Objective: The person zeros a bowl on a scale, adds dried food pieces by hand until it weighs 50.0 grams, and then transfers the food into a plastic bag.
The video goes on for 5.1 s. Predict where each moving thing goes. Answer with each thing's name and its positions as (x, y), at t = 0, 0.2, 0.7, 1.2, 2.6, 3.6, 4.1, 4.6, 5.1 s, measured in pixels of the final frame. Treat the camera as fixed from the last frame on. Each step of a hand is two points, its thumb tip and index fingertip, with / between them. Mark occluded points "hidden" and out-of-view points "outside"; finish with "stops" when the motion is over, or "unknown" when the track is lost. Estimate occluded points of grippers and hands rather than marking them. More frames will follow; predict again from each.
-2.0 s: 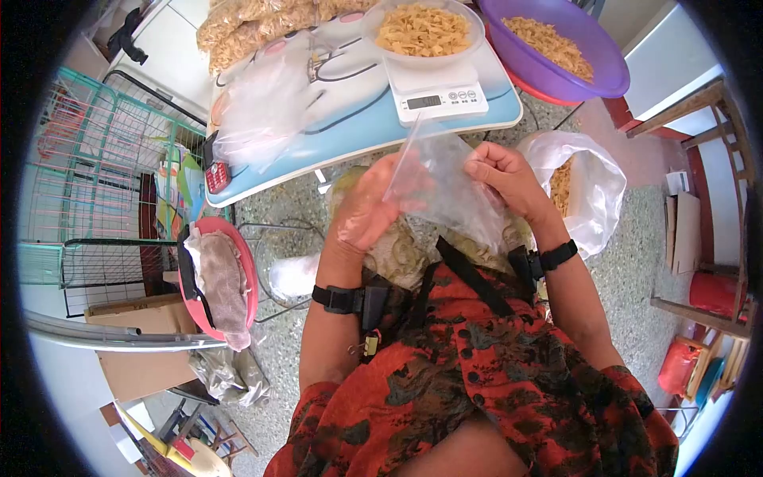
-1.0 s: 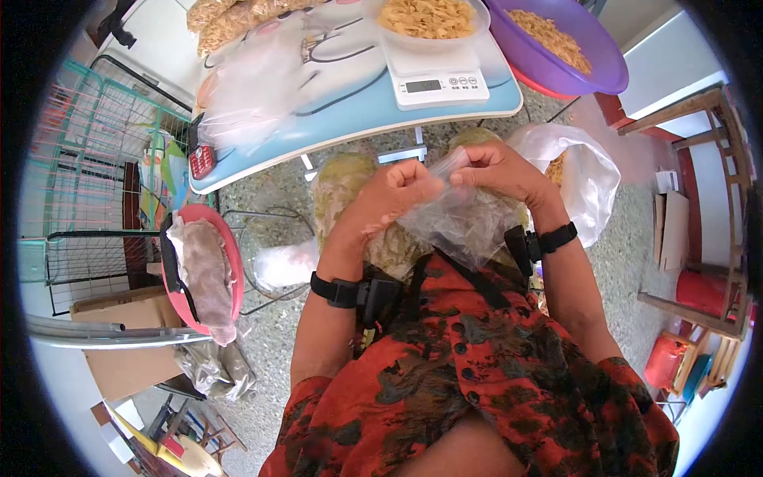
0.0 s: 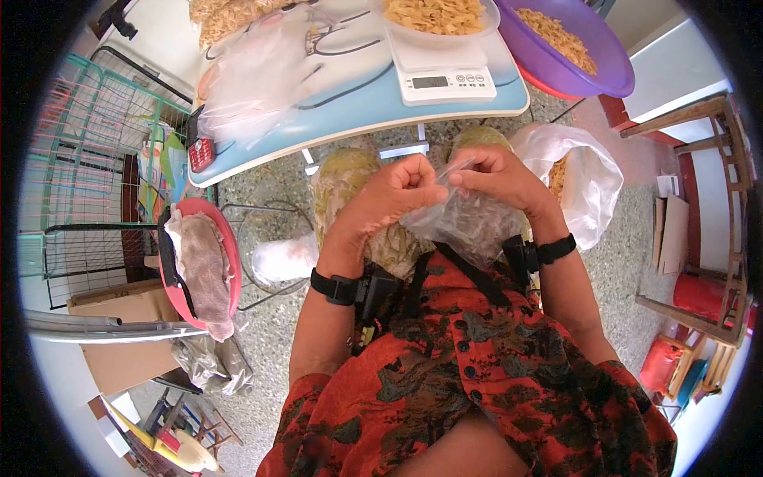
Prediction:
clear zip plastic bag: (463, 215) (460, 211) (457, 206) (404, 164) (433, 155) (409, 143) (359, 127) (394, 123) (383, 115)
left hand: (444, 192)/(428, 189) (431, 170)/(427, 176) (438, 180)/(434, 172) (343, 134)/(326, 124) (420, 177)/(414, 158) (392, 137)/(373, 121) (313, 110)/(308, 102) (355, 126)/(342, 104) (348, 95)/(342, 93)
right hand: (453, 180)/(453, 182) (457, 179)/(453, 176) (466, 170)/(467, 163) (450, 171)/(452, 173) (431, 162)/(442, 167) (415, 194)/(439, 195) (422, 170)/(443, 166) (438, 94)/(449, 84) (435, 149)/(439, 109)

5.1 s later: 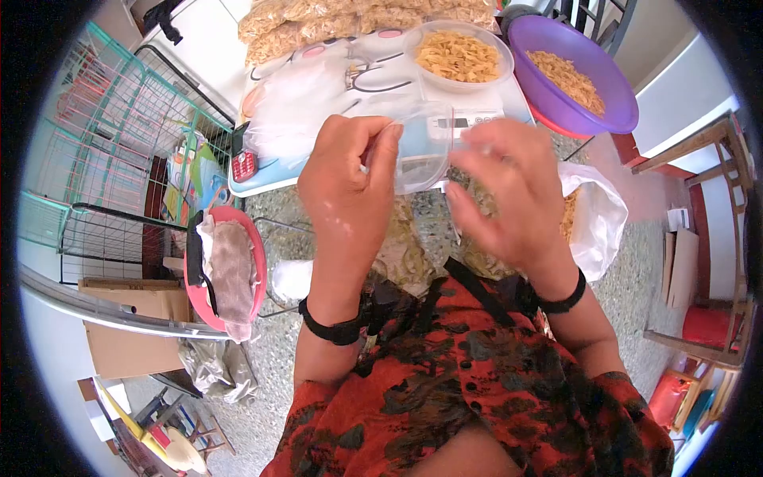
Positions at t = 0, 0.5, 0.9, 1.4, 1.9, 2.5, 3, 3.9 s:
clear zip plastic bag: (417, 149) (420, 131) (363, 119) (319, 72) (372, 52) (371, 46) (373, 50) (376, 57)
stack of empty clear plastic bags: (296, 105) (296, 105) (296, 105) (296, 105) (296, 105) (296, 105) (296, 105) (278, 95)
left hand: (393, 132)/(387, 130) (404, 138)/(402, 127) (337, 104)/(335, 108) (291, 57)/(290, 57) (346, 39)/(344, 45) (361, 42)/(360, 47) (371, 53)/(370, 57) (366, 55)/(364, 57)
right hand: (455, 176)/(458, 146) (424, 193)/(414, 165) (396, 156)/(383, 121) (414, 112)/(399, 89) (489, 54)/(478, 22) (466, 59)/(454, 32) (296, 121)/(272, 111) (305, 131)/(292, 126)

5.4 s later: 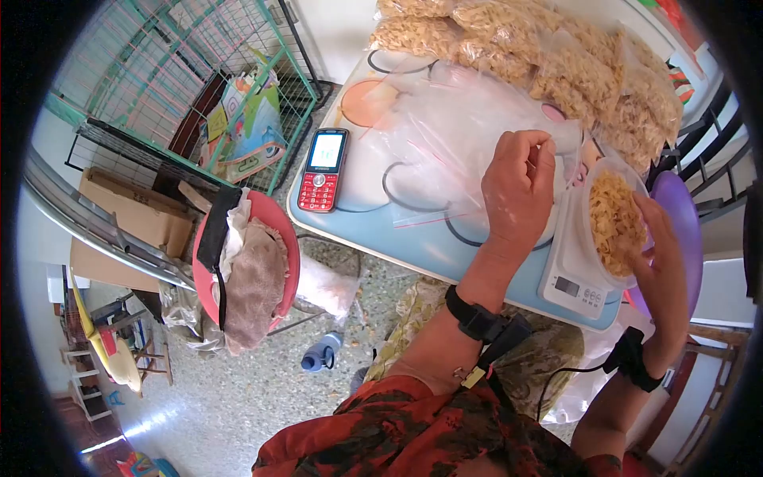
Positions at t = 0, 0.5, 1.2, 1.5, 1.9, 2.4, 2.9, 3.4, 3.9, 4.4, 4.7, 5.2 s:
clear zip plastic bag: (560, 155) (563, 158) (568, 161) (564, 168) (570, 164) (569, 162) (569, 166) (571, 168) (563, 182) (553, 187) (553, 191) (544, 189)
handful of dried yellow food pieces: hidden hidden hidden hidden hidden (632, 213) (661, 207) (663, 183) (585, 155) (571, 169) (561, 166) (551, 175)
left hand: (549, 144)/(544, 142) (549, 145)/(544, 146) (551, 148)/(547, 146) (553, 146)/(549, 145) (557, 145)/(552, 145) (557, 147)/(551, 146) (553, 146)/(548, 149) (557, 150)/(553, 152) (554, 145)/(555, 153) (540, 142)/(542, 144) (545, 140)/(544, 142) (533, 133)/(533, 140)
right hand: (630, 253)/(638, 202) (631, 236)/(632, 208) (624, 237)/(630, 201) (640, 225)/(646, 207) (639, 230)/(653, 192) (626, 226)/(632, 199) (669, 208)/(667, 191) (676, 186)/(674, 165) (582, 160)/(590, 145) (568, 179)/(574, 163) (564, 181)/(566, 170) (546, 162)/(549, 159)

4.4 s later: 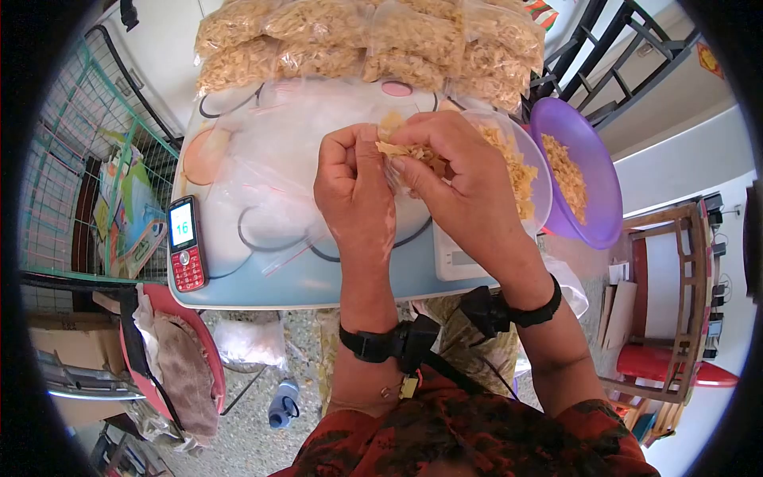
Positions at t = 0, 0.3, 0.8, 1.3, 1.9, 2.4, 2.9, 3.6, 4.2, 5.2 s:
clear zip plastic bag: (399, 173) (398, 178) (388, 180) (384, 178) (378, 179) (376, 155) (386, 146) (403, 143) (400, 139) (395, 142)
handful of dried yellow food pieces: (408, 148) (397, 148) (390, 162) (391, 154) (378, 165) hidden hidden hidden hidden hidden
handful of dried yellow food pieces: hidden hidden hidden hidden hidden hidden hidden hidden (514, 173) (518, 150)
left hand: (366, 132)/(373, 132) (369, 129)/(373, 130) (353, 127)/(360, 133) (353, 127)/(361, 130) (350, 129)/(351, 131) (359, 128)/(348, 120) (351, 129)/(347, 130) (370, 125)/(365, 127) (363, 127)/(361, 127) (362, 130)/(361, 129)
right hand: (407, 160)/(408, 141) (406, 163)/(406, 150) (376, 153)/(385, 145) (386, 162)/(383, 148) (383, 176)/(389, 171) (386, 142)/(381, 129) (468, 132)/(460, 103) (513, 184)/(512, 158) (508, 181)/(507, 151) (524, 149)/(526, 133)

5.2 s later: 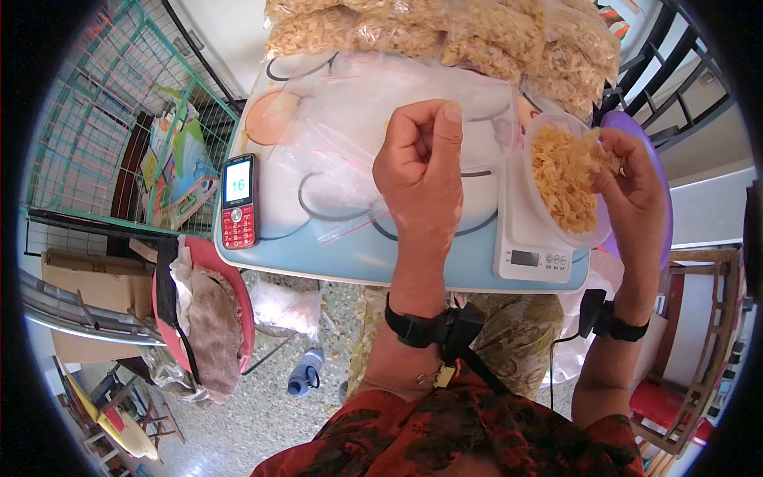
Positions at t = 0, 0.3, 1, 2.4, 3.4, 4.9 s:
clear zip plastic bag: (482, 129) (474, 125) (474, 126) (494, 135) (464, 127) (474, 121)
handful of dried yellow food pieces: (594, 159) (588, 171) (585, 168) (535, 110) (461, 131) (459, 142)
left hand: (451, 111)/(448, 109) (446, 109)/(443, 111) (443, 109)/(442, 112) (456, 107)/(456, 117) (424, 104)/(428, 114) (431, 102)/(431, 113)
right hand: (600, 159)/(603, 143) (592, 170)/(591, 158) (584, 176)/(587, 151) (545, 116)/(531, 84) (502, 95)/(483, 75) (606, 149)/(604, 139)

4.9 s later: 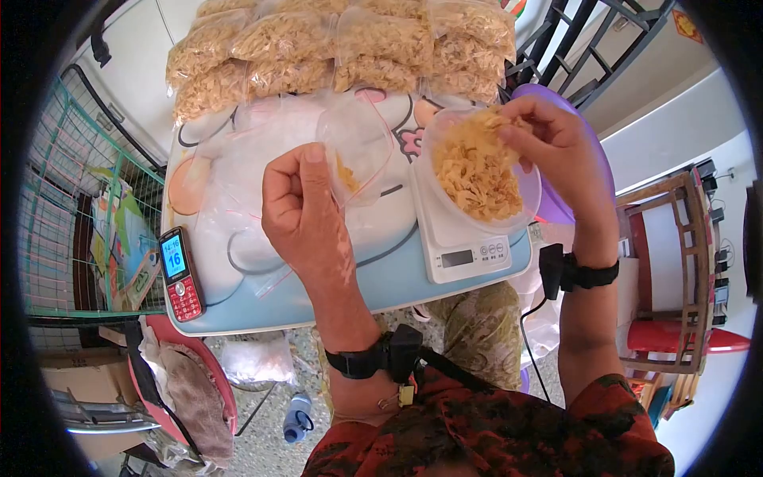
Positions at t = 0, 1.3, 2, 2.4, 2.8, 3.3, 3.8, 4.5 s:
clear zip plastic bag: (355, 149) (350, 150) (356, 148) (360, 151) (356, 163) (351, 170) (342, 167) (331, 165)
handful of dried yellow food pieces: (491, 129) (495, 129) (508, 119) (504, 100) (362, 118) (353, 151) (342, 164) (325, 166)
left hand: (308, 145)/(315, 153) (306, 146)/(312, 153) (310, 149)/(316, 154) (315, 147)/(321, 152) (312, 147)/(323, 151) (307, 147)/(318, 154) (303, 148)/(311, 154) (276, 155)/(287, 156)
right hand: (505, 132)/(501, 122) (515, 134)/(509, 125) (537, 119)/(519, 108) (536, 105)/(513, 87) (397, 117)/(386, 102) (376, 149)/(375, 136) (371, 153)/(359, 120) (364, 153)/(331, 148)

